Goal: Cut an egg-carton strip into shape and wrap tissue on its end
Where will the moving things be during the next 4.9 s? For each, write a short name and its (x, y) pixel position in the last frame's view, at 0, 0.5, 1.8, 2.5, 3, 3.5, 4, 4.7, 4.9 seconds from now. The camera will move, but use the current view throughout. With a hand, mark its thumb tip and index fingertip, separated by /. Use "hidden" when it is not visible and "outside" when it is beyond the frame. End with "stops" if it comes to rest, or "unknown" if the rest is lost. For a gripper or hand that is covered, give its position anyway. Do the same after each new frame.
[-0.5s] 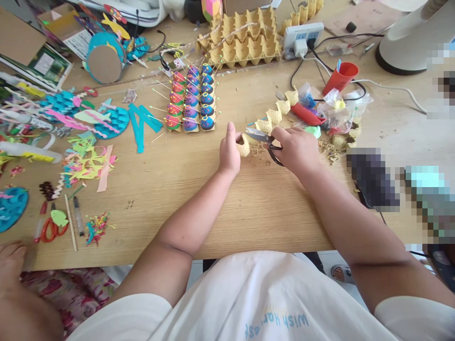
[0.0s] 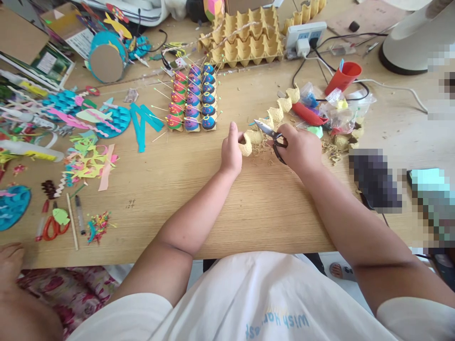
yellow egg-carton strip: (272, 118) (273, 117) (277, 104) (281, 97) (276, 98) (277, 101) (277, 104) (274, 99) (266, 99)
black-handled scissors: (274, 136) (272, 140) (278, 135) (285, 135) (279, 136) (280, 129) (282, 129) (286, 128) (281, 129)
left hand: (232, 121)/(251, 134) (238, 123)/(254, 141) (248, 120)/(251, 138) (254, 124)/(261, 132) (263, 133)/(261, 122) (261, 137)/(261, 125) (261, 139)/(262, 127) (260, 134)/(260, 125) (261, 133)/(257, 123)
right hand: (271, 140)/(276, 137) (267, 143)/(270, 135) (266, 137)/(274, 130) (268, 137)/(278, 129) (263, 139)/(274, 131) (274, 135)/(279, 123) (281, 130)/(282, 129) (274, 130)/(284, 127) (271, 135)/(278, 127)

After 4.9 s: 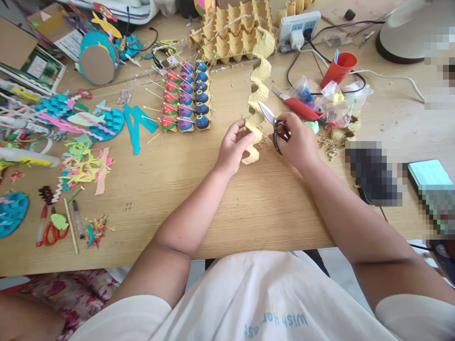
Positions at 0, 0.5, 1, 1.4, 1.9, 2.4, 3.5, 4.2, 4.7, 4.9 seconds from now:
left hand: (255, 130)/(251, 120) (254, 132)/(251, 123) (255, 136)/(254, 124) (254, 138)/(256, 124) stops
right hand: (265, 132)/(273, 124) (260, 142)/(266, 127) (266, 141)/(267, 125) (268, 139)/(268, 125) (269, 139)/(268, 124) (272, 134)/(275, 123) (266, 134)/(271, 124) stops

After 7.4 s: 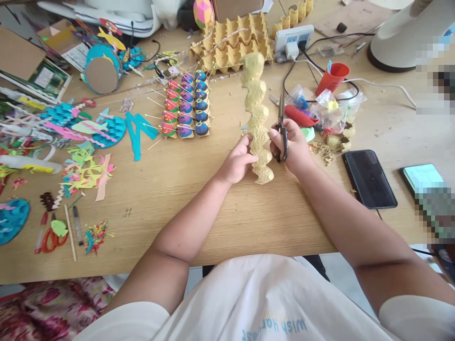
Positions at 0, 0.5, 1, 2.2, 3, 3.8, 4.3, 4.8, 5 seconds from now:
yellow egg-carton strip: (257, 117) (257, 122) (252, 123) (262, 134) (260, 132) (259, 131) (261, 132) (268, 143) (268, 144)
black-handled scissors: (281, 128) (281, 128) (280, 128) (280, 127) (278, 125) (281, 126) (289, 125) (300, 123) (299, 123)
left hand: (258, 158)/(264, 136) (261, 144)/(262, 139) (259, 145)/(255, 129) (257, 154)/(260, 135) (256, 153)/(259, 134) (256, 151)/(258, 132) (258, 150)/(259, 135) (266, 157)/(268, 140) (267, 159)/(268, 142)
right hand: (268, 128)/(274, 129) (268, 130)/(276, 128) (263, 135)/(274, 128) (269, 132)/(278, 124) (268, 132)/(277, 126) (269, 133)/(279, 123) (277, 125)/(284, 116) (286, 123)/(297, 110) (286, 122)/(294, 111)

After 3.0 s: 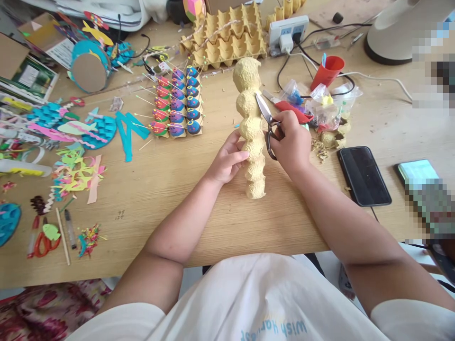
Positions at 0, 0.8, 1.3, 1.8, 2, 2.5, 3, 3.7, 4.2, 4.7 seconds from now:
yellow egg-carton strip: (251, 130) (251, 129) (252, 130) (260, 141) (260, 143) (259, 143) (236, 128) (243, 128) (267, 117) (287, 107)
black-handled scissors: (271, 122) (274, 124) (283, 123) (293, 120) (292, 120) (290, 120) (278, 124) (265, 130) (289, 116) (299, 114)
pile of egg-carton clippings: hidden hidden hidden (241, 132) (241, 132) (241, 132) (241, 132) (241, 132) (241, 132) (252, 143)
left hand: (248, 152)/(251, 132) (247, 150)/(250, 130) (250, 149)/(251, 133) (258, 156)/(260, 138) (259, 158)/(261, 140) (259, 156)/(260, 140) (233, 130)/(236, 122) (246, 138)/(242, 125) (239, 141)/(232, 126) (248, 143)/(239, 127)
right hand: (260, 130)/(270, 123) (261, 130)/(272, 120) (270, 123)/(278, 113) (279, 121)/(289, 107) (278, 120)/(286, 108) (276, 121)/(285, 110) (262, 130)/(274, 118) (252, 136)/(259, 130) (279, 115)/(275, 119) (299, 107)/(294, 120)

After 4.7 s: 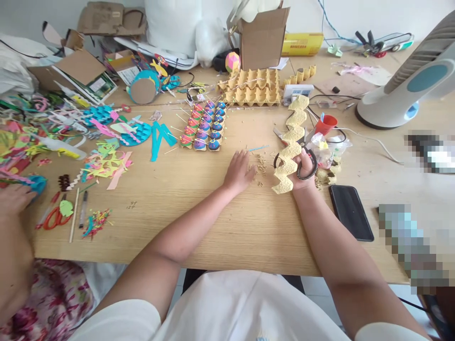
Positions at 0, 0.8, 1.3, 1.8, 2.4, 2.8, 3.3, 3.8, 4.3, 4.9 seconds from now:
yellow egg-carton strip: (291, 145) (289, 144) (287, 146) (288, 146) (284, 145) (282, 145) (281, 145) (280, 145) (288, 143) (294, 140)
thin blue strip: (256, 149) (256, 149) (247, 148) (241, 147) (245, 157) (241, 154) (241, 152) (230, 160) (202, 162) (202, 162)
pile of egg-carton clippings: (259, 166) (256, 165) (257, 165) (255, 167) (255, 167) (255, 167) (255, 167) (255, 167) (261, 165) (259, 183)
left hand: (256, 166)/(250, 152) (261, 136)/(261, 129) (255, 169)/(257, 157) (249, 167)/(243, 153) (253, 178)/(247, 164) (243, 177)/(236, 162) (238, 163)/(237, 159) (224, 161)/(224, 163) (261, 165)/(249, 150) (276, 176)/(287, 170)
right hand: (299, 147)/(295, 155) (296, 148)/(290, 147) (294, 148)/(287, 153) (293, 151)/(287, 155) (293, 151)/(287, 145) (290, 150)/(285, 149) (290, 151)/(286, 149) (289, 150)/(285, 148) (296, 150)/(289, 150) (301, 151)/(293, 159)

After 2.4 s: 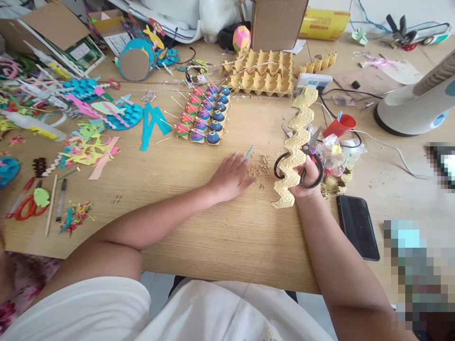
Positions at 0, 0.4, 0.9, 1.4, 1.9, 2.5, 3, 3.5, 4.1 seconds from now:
yellow egg-carton strip: (294, 147) (292, 146) (291, 146) (290, 146) (299, 144) (307, 142) (300, 145) (306, 140) hidden
thin blue strip: (247, 154) (243, 151) (244, 149) (230, 157) (199, 156) stops
pile of egg-carton clippings: (259, 168) (259, 168) (259, 168) (259, 168) (264, 165) (261, 185) stops
left hand: (254, 179)/(248, 161) (243, 177)/(237, 159) (239, 161)/(239, 156) (223, 157)/(224, 159) (264, 164)/(252, 146) (280, 179)/(292, 172) (244, 174)/(236, 158) (214, 194)/(214, 171) (277, 185)/(281, 164)
right hand: (305, 155)/(298, 147) (302, 154)/(294, 151) (301, 155)/(296, 150) (301, 153)/(295, 150) (309, 154)/(299, 152) (315, 157)/(303, 163) (304, 156)/(298, 159) (311, 152)/(303, 155) unknown

